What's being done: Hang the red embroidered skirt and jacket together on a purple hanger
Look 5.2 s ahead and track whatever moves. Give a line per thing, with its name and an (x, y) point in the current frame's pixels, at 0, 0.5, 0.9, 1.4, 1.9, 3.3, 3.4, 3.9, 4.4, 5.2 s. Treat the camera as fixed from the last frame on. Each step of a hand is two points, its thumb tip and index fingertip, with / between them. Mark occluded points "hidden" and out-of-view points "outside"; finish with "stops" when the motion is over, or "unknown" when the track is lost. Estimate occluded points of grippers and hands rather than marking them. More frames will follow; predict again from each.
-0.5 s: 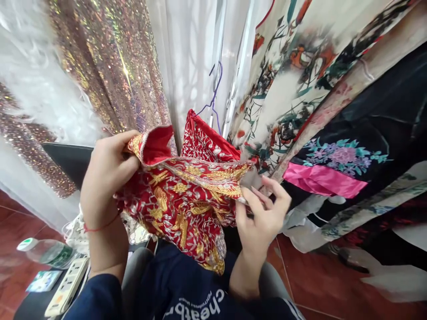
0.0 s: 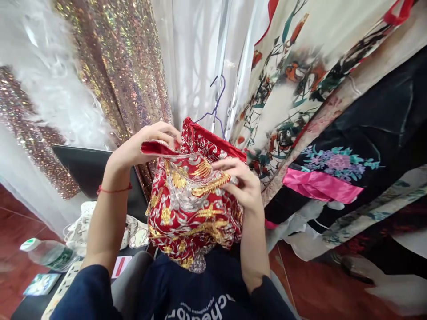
red and gold embroidered jacket: (193, 206) (192, 216) (208, 184) (174, 170) (75, 169) (94, 166) stops
red embroidered skirt: (208, 144) (208, 144) (208, 144) (208, 144) (208, 144) (201, 155) (203, 152) (207, 124) (210, 126) (211, 151)
left hand: (182, 156)/(171, 159) (201, 180)/(208, 175) (188, 194)/(195, 179) unknown
right hand: (219, 185)/(215, 181) (208, 189)/(201, 180) (231, 152)/(233, 154) (188, 153)/(185, 144) (110, 169)/(98, 167) (214, 181)/(216, 181) (216, 179)/(217, 178) (197, 162)/(199, 161) (209, 158)/(206, 168) (256, 176)/(253, 180)

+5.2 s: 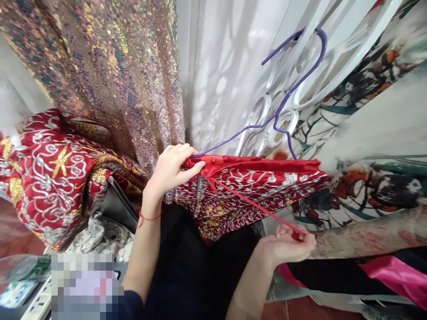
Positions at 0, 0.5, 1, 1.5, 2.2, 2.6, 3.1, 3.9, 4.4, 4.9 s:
red embroidered skirt: (240, 191) (236, 191) (240, 197) (242, 195) (233, 197) (241, 198) (241, 196) (239, 192) (244, 195) (235, 194)
left hand: (202, 161)/(195, 162) (195, 168)/(193, 165) (200, 181)/(194, 168) (177, 179)/(193, 172) (186, 176)/(193, 169) (206, 172)/(193, 171) (206, 165)/(196, 171) (206, 162)/(197, 166) (185, 168)/(191, 163) (160, 171)/(158, 151)
right hand: (305, 233)/(296, 234) (297, 229)/(293, 233) (213, 193)/(211, 191) (220, 197)/(220, 209) (262, 200)/(260, 209) (197, 183)/(200, 185) (199, 181)/(199, 192) (198, 204)/(197, 212) (199, 205)/(199, 216) (276, 176)/(320, 152)

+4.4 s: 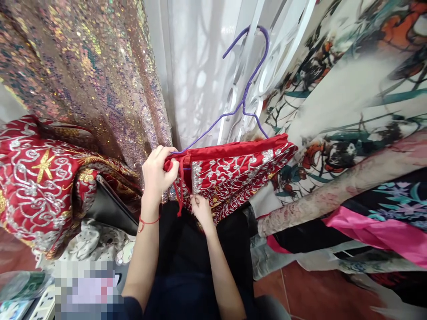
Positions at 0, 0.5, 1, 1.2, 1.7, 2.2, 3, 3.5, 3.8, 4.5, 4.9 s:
red embroidered skirt: (227, 178) (215, 177) (220, 195) (230, 213) (218, 243) (218, 250) (215, 268) (208, 282) (208, 277) (209, 277) (222, 251)
left hand: (171, 160)/(177, 155) (148, 166)/(143, 147) (162, 175)/(166, 164) (189, 195)/(184, 179) (202, 239)/(196, 222) (240, 237)/(235, 230) (221, 241)/(219, 231) (240, 245)/(240, 227) (238, 238)/(237, 230) (228, 228)/(229, 228) (240, 262)/(220, 222)
right hand: (191, 196)/(192, 207) (252, 158)/(285, 133) (267, 190)/(272, 185) (276, 213)/(279, 205) (269, 242)/(290, 252) (261, 239)/(277, 241) (259, 242)/(273, 241) (252, 239)/(267, 242) (253, 240)/(267, 244) (250, 241)/(264, 243) (258, 233)/(272, 229)

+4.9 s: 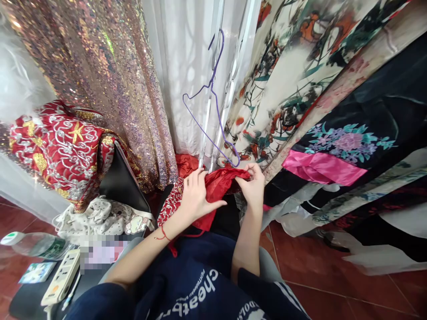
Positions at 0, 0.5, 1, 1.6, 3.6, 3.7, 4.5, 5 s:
red embroidered skirt: (210, 194) (211, 188) (202, 170) (168, 166) (35, 168) (69, 166) (92, 161) (55, 148)
left hand: (223, 200)/(208, 175) (187, 187)/(182, 182) (178, 138)/(177, 141) (173, 107)/(185, 108) outside (25, 187)/(40, 182) (72, 180)/(42, 166) outside
right hand: (234, 177)/(244, 173) (245, 172)/(252, 173) (233, 176)/(236, 177) (174, 150)/(186, 124) (72, 191)/(72, 194) (89, 198)/(95, 198) (126, 142)/(123, 131) (100, 103)/(92, 97)

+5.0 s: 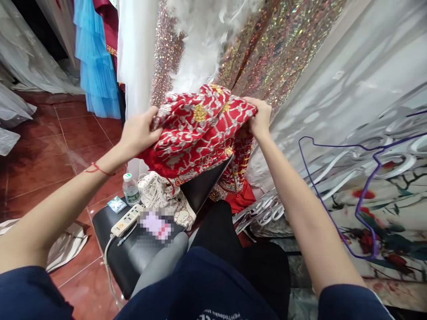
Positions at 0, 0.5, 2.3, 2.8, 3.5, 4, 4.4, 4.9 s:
red embroidered skirt: (197, 132) (187, 160) (263, 148) (309, 144) (266, 177) (276, 189) (290, 198) (306, 209)
left hand: (159, 133)/(159, 129) (180, 156)/(170, 152) (238, 170)/(241, 165) (293, 147)/(291, 119) (282, 145)/(279, 143) (274, 148)/(271, 146) (284, 153)/(281, 153) (290, 150)/(285, 143)
right hand: (244, 111)/(237, 103) (209, 153)/(190, 127) unknown

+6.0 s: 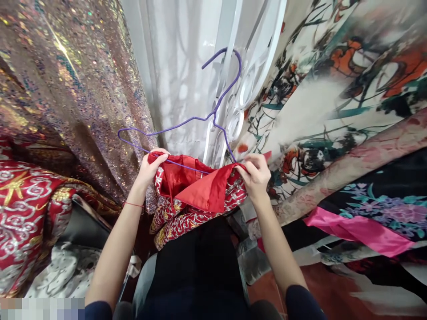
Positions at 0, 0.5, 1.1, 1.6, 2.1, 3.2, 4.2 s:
red embroidered skirt: (197, 196) (186, 193) (162, 183) (174, 182) (170, 180) (206, 186) (211, 194)
purple wire hanger: (212, 123) (204, 119) (190, 109) (199, 117) (197, 115) (219, 120) (225, 121)
left hand: (167, 156)/(165, 157) (158, 150)/(154, 147) (126, 136)/(129, 132) (147, 137)/(136, 135) (142, 138)/(135, 140) unknown
right hand: (235, 165)/(240, 172) (212, 161)/(215, 157) (191, 157)/(194, 157) (205, 158)/(205, 161) (204, 161)/(205, 165) (244, 164)/(245, 164) (256, 163)/(261, 168)

